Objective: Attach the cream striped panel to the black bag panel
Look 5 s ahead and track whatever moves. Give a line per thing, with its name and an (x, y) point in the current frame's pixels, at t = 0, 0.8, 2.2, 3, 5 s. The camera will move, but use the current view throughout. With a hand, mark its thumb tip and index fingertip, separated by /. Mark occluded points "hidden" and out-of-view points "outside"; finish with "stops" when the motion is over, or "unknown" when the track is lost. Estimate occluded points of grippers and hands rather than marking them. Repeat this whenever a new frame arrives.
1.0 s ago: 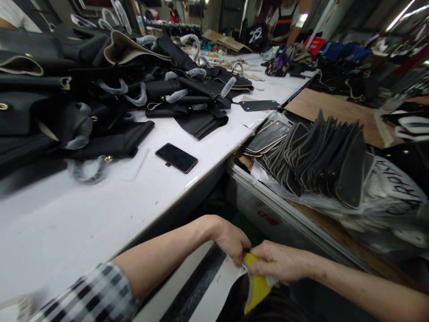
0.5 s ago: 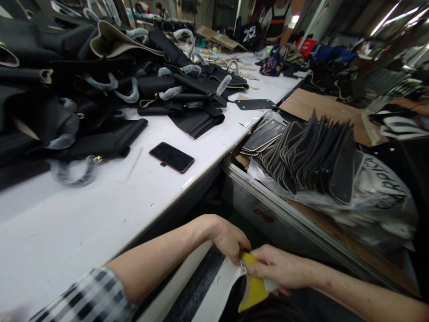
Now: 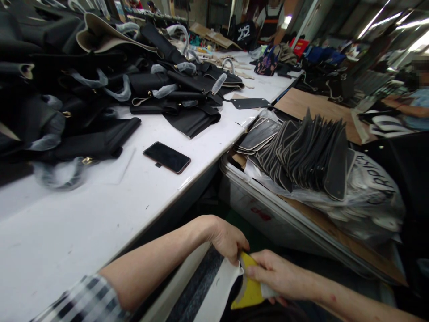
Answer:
yellow notched scraper tool: (251, 286) (246, 285) hidden (254, 254) hidden
black bag with cream striped panel: (200, 288) (198, 284) outside outside (199, 291)
left hand: (237, 269)/(248, 255) (235, 268)/(251, 253) (244, 287)/(234, 259) (232, 276)/(227, 242) (198, 236)/(206, 228)

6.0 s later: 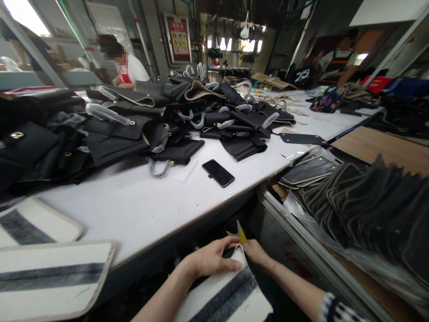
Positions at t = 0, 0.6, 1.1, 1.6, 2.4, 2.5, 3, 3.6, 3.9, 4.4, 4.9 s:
yellow notched scraper tool: (242, 236) (255, 240) (248, 240) (247, 241) (249, 245) (249, 246) (250, 249) (249, 253) (250, 255) (250, 268) (252, 267)
black bag with cream striped panel: (225, 300) (226, 294) (228, 286) (230, 287) (228, 289) (228, 290) (230, 290) (228, 292) (223, 296) (214, 307) (212, 309)
left hand: (241, 271)/(242, 242) (242, 262)/(244, 236) (242, 255)/(246, 236) (240, 254)/(245, 244) (240, 252)/(244, 248) (240, 252)/(244, 246) (239, 253)/(244, 250) (241, 254)/(246, 248) (241, 256)/(244, 253) (239, 254)/(243, 259) (235, 248)/(237, 251)
right hand: (241, 239)/(244, 254) (239, 224)/(254, 230) (230, 233)/(242, 231) (230, 234)/(242, 232) (230, 233)/(243, 236) (230, 232)/(243, 236) (230, 232)/(243, 239) (231, 233)/(243, 240) (233, 234)/(244, 243) (233, 243)/(243, 251) (235, 244)/(246, 256)

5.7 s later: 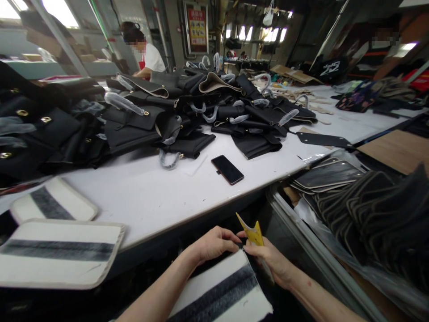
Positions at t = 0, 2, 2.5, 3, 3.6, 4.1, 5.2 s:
yellow notched scraper tool: (255, 240) (165, 281) (126, 299) (122, 308) (122, 311) (127, 308) (137, 281)
black bag with cream striped panel: (218, 295) hidden hidden hidden outside outside outside
right hand: (246, 245)/(241, 236) (136, 278)/(157, 269) (84, 318)/(119, 290) outside/(110, 306) outside/(112, 305) outside/(119, 303) (111, 277)/(131, 294)

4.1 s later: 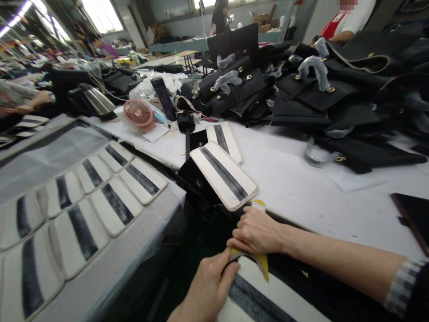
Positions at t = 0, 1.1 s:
yellow notched scraper tool: (255, 256) (275, 249)
black bag with cream striped panel: (267, 306) (274, 316)
left hand: (238, 264)/(240, 265) (238, 250)/(248, 243)
right hand: (229, 242)/(245, 241) (264, 228)/(256, 246)

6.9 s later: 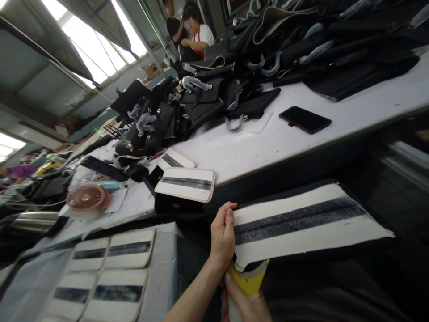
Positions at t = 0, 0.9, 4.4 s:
left hand: (229, 211)/(236, 206) (230, 210)/(237, 206) (219, 208)/(223, 202)

